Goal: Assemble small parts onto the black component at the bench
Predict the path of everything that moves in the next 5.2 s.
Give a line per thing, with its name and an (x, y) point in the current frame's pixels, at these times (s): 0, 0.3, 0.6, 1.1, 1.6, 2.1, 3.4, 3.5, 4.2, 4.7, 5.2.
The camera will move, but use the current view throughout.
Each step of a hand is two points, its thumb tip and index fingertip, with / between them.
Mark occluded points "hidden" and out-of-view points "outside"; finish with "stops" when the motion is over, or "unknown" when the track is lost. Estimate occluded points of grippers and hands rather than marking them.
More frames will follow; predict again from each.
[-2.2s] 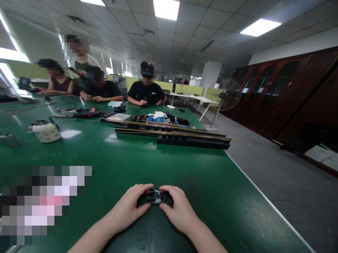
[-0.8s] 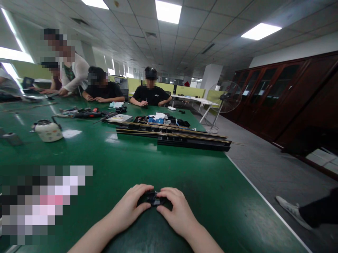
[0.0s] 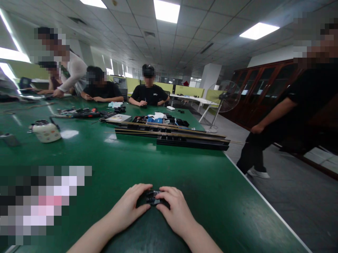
small black and silver part: (158, 198) (160, 195) (167, 190) (175, 184) (180, 181) (173, 185) (157, 199) stops
right hand: (159, 205)/(154, 199) (162, 200)/(157, 195) (169, 193)/(165, 186) (176, 186)/(175, 176) (181, 184)/(181, 173) (174, 188)/(172, 181) (158, 205)/(152, 199) (157, 205)/(152, 198) (162, 205)/(157, 191) stops

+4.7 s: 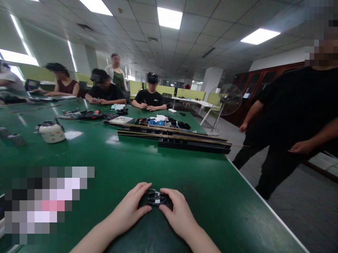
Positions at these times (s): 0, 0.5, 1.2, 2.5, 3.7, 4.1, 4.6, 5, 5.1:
small black and silver part: (160, 198) (159, 200) (158, 201) (181, 185) (160, 199) (158, 202) stops
left hand: (147, 206)/(153, 186) (149, 206)/(153, 193) (150, 207)/(154, 193) (146, 202)/(154, 188) (149, 204)/(154, 191) stops
right hand: (164, 206)/(160, 192) (162, 208)/(159, 193) (158, 209)/(156, 201) (181, 186)/(178, 179) (160, 206)/(156, 198) (157, 210)/(153, 202) stops

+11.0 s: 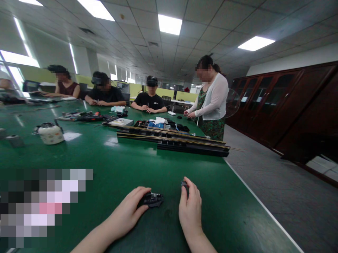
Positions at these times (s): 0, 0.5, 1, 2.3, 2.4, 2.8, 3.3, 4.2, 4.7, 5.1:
small black and silver part: (184, 185) (166, 195) (157, 203) (158, 204) (158, 204) (157, 202) (158, 200) (157, 201) (156, 201) (156, 204)
right hand: (184, 187)/(184, 179) (169, 195)/(167, 189) (157, 209)/(154, 200) (158, 213)/(154, 202) (158, 213)/(154, 201) (160, 210)/(156, 198) (161, 209)/(157, 196) (161, 208)/(158, 195) (162, 208)/(158, 195) (158, 213)/(155, 202)

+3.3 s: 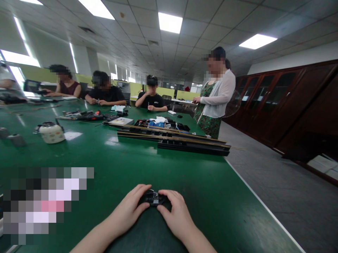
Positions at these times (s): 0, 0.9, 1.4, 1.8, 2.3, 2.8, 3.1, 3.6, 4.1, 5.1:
small black and silver part: (158, 199) (158, 199) (156, 199) (157, 203) (158, 202) (172, 193) (179, 191) (184, 189) (186, 188) (157, 203)
right hand: (161, 207)/(158, 194) (162, 207)/(158, 193) (163, 207)/(158, 193) (159, 211)/(155, 201) (158, 208)/(155, 202) (174, 197)/(170, 189) (180, 193)/(178, 186) (185, 191)/(184, 184) (187, 190)/(187, 183) (157, 210)/(153, 202)

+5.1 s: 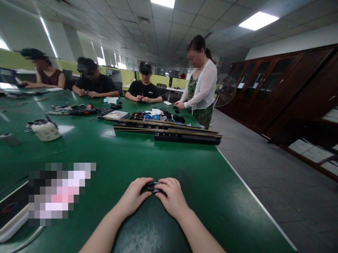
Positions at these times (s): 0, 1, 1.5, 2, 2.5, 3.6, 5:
small black and silver part: (157, 188) (158, 188) (158, 189) (158, 188) (158, 187) (178, 177) (160, 187)
right hand: (157, 194)/(154, 188) (157, 194)/(154, 188) (157, 194)/(154, 188) (159, 193)/(156, 187) (159, 192)/(155, 187) (178, 179)/(178, 171) (161, 191)/(159, 185)

